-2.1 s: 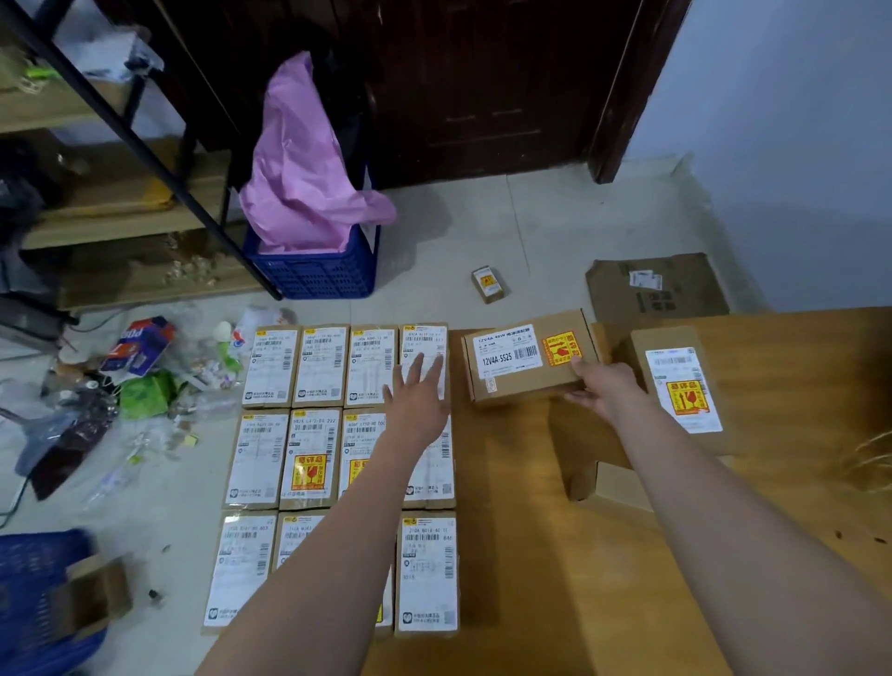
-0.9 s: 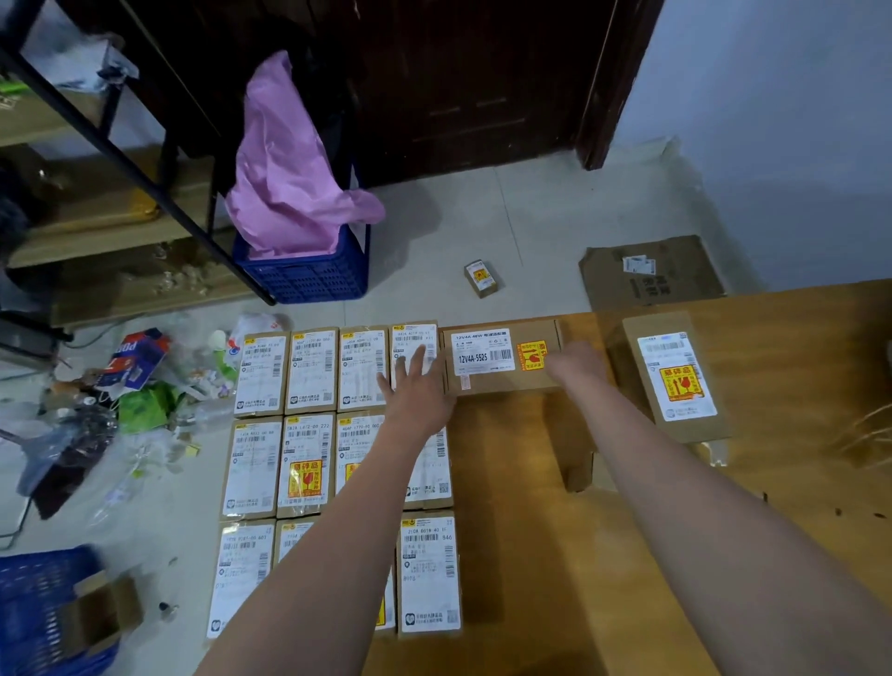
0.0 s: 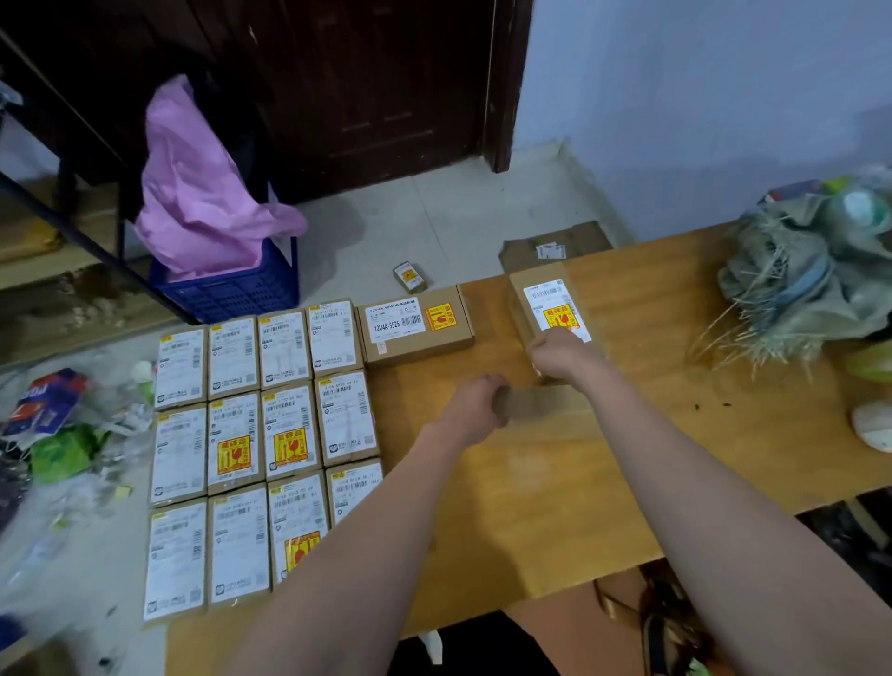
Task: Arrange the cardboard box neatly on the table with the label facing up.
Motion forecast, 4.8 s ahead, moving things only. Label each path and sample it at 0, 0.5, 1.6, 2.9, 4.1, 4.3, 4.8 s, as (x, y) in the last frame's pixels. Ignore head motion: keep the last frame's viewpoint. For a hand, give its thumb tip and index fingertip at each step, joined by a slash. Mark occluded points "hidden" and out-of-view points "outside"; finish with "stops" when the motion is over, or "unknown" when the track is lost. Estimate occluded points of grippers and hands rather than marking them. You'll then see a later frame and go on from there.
flat cardboard box with white label and yellow fragile sticker: (415, 325) (415, 325) (415, 325) (415, 325) (404, 308) stops
flat cardboard box with white barcode label: (546, 411) (481, 425) (366, 412) (430, 374) (419, 367) (417, 367) (420, 360)
left hand: (506, 420)/(505, 386) (423, 393)/(422, 396) (354, 359)/(373, 370) (355, 432)/(352, 384) (414, 403)/(432, 351) (413, 407)/(428, 354) (439, 380)/(430, 336)
right hand: (546, 354)/(536, 358) (504, 351)/(530, 354) (426, 338)/(429, 340) (474, 351)/(486, 362) (405, 325)/(404, 286) (401, 333)/(400, 289) (423, 313)/(426, 272)

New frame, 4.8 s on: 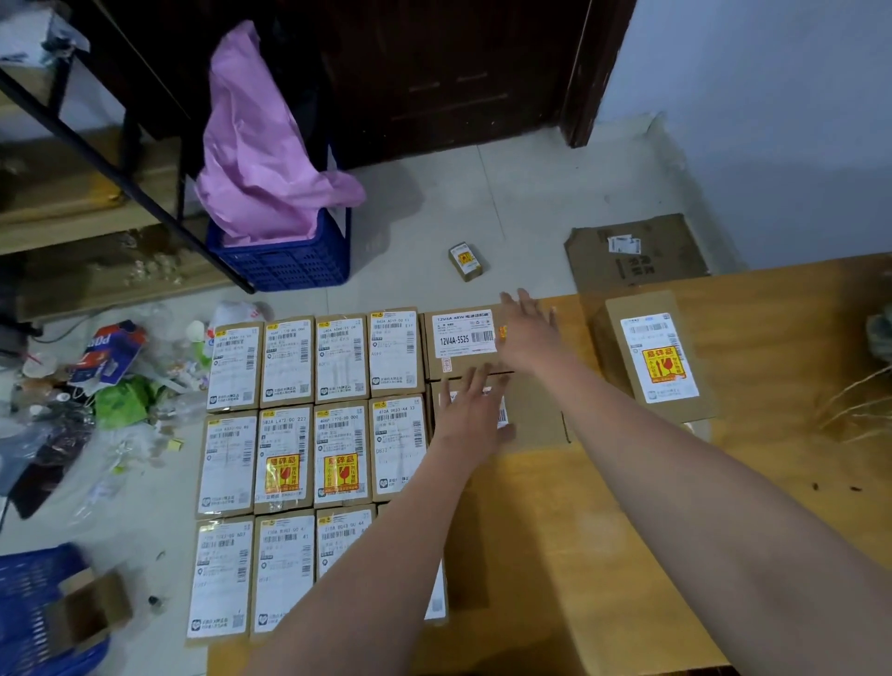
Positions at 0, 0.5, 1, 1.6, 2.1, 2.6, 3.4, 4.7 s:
flat cardboard box with white barcode label: (502, 413) (513, 392) stops
thick cardboard box with fragile sticker on its label: (656, 357) (655, 355) (657, 347) (561, 410) (507, 466) (537, 439) (472, 438) (497, 482)
left hand: (513, 423)/(505, 368) (567, 375)/(550, 346) (574, 381)/(546, 355) (532, 380)/(494, 354) (467, 433)/(465, 433) (503, 486)/(494, 448) (470, 476)/(430, 437) (476, 490)/(438, 438)
right hand: (498, 338)/(506, 289) (613, 372)/(683, 319) (623, 394)/(704, 332) (630, 446)/(589, 340) (581, 499)/(519, 389) (525, 447)/(526, 432) (531, 471)/(522, 438) (509, 472)/(505, 457)

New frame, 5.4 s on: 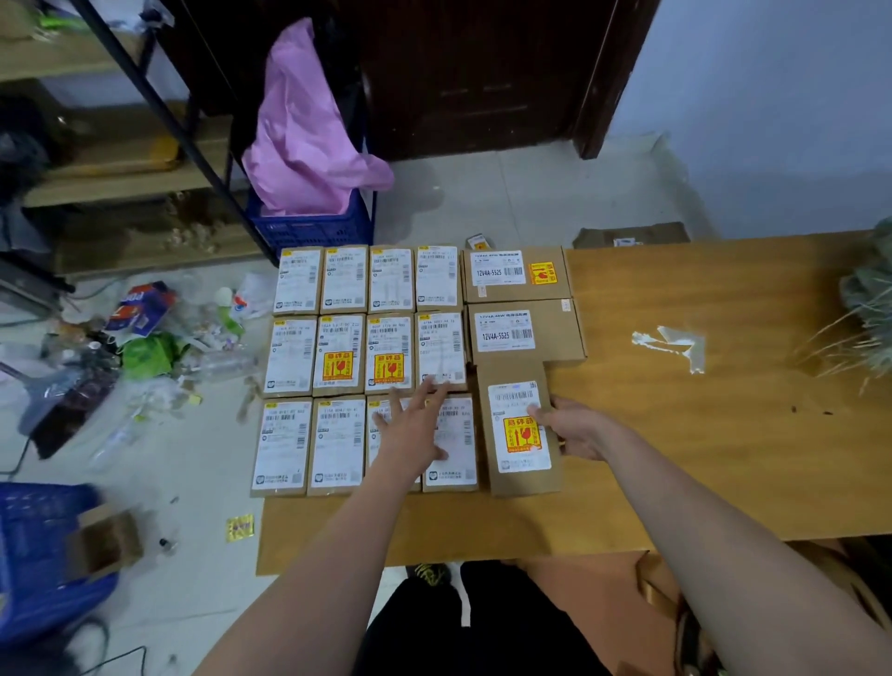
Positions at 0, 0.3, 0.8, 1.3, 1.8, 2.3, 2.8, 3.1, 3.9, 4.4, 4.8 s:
left hand: (442, 456)/(443, 381) (439, 454)/(442, 383) (378, 405)/(354, 371) (278, 442)/(264, 443) (256, 361)/(242, 361) (285, 336)/(279, 352) (289, 286)/(270, 287) (292, 284)/(277, 284) (298, 270)/(282, 270) (297, 283)/(283, 282) (288, 299)/(277, 288)
right hand: (527, 414)/(521, 412) (519, 406)/(510, 403) (510, 396)/(534, 394) (517, 405)/(520, 407) (544, 349)/(567, 348) (549, 328)/(562, 328) (515, 264)/(532, 232) (494, 264)/(494, 241) (440, 266)/(439, 236) (520, 281)/(565, 277) (546, 292)/(568, 292)

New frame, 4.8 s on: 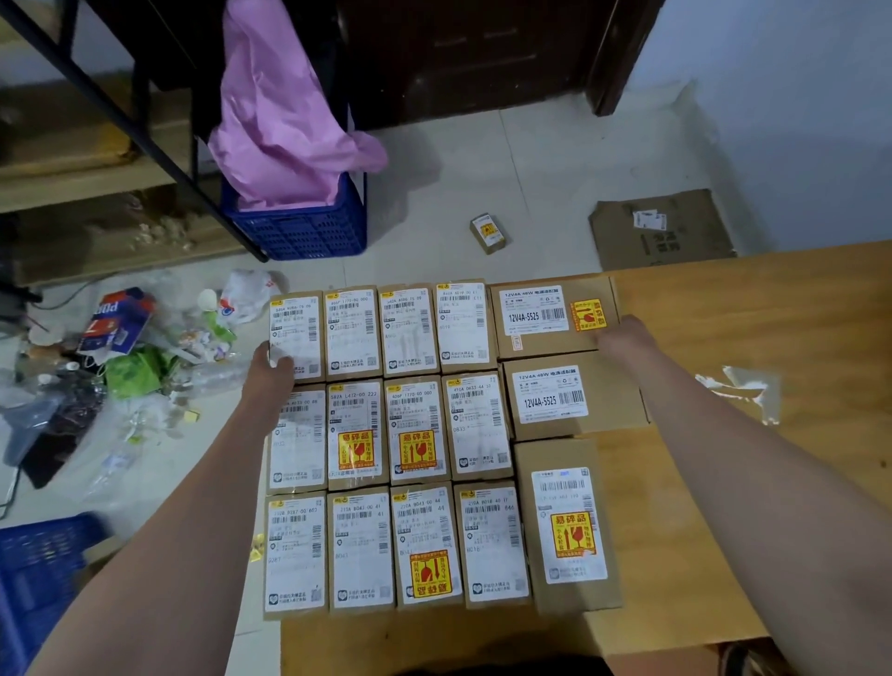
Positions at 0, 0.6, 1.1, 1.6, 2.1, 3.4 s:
left hand: (284, 362)/(270, 344) (281, 375)/(270, 343) (276, 422)/(276, 425) (282, 459)/(268, 449) (270, 495)/(274, 501) (273, 547)/(268, 535)
right hand: (595, 336)/(619, 330) (603, 345)/(617, 337) (616, 399)/(665, 395) (610, 419)/(632, 410) (603, 479)/(602, 482) (587, 526)/(577, 523)

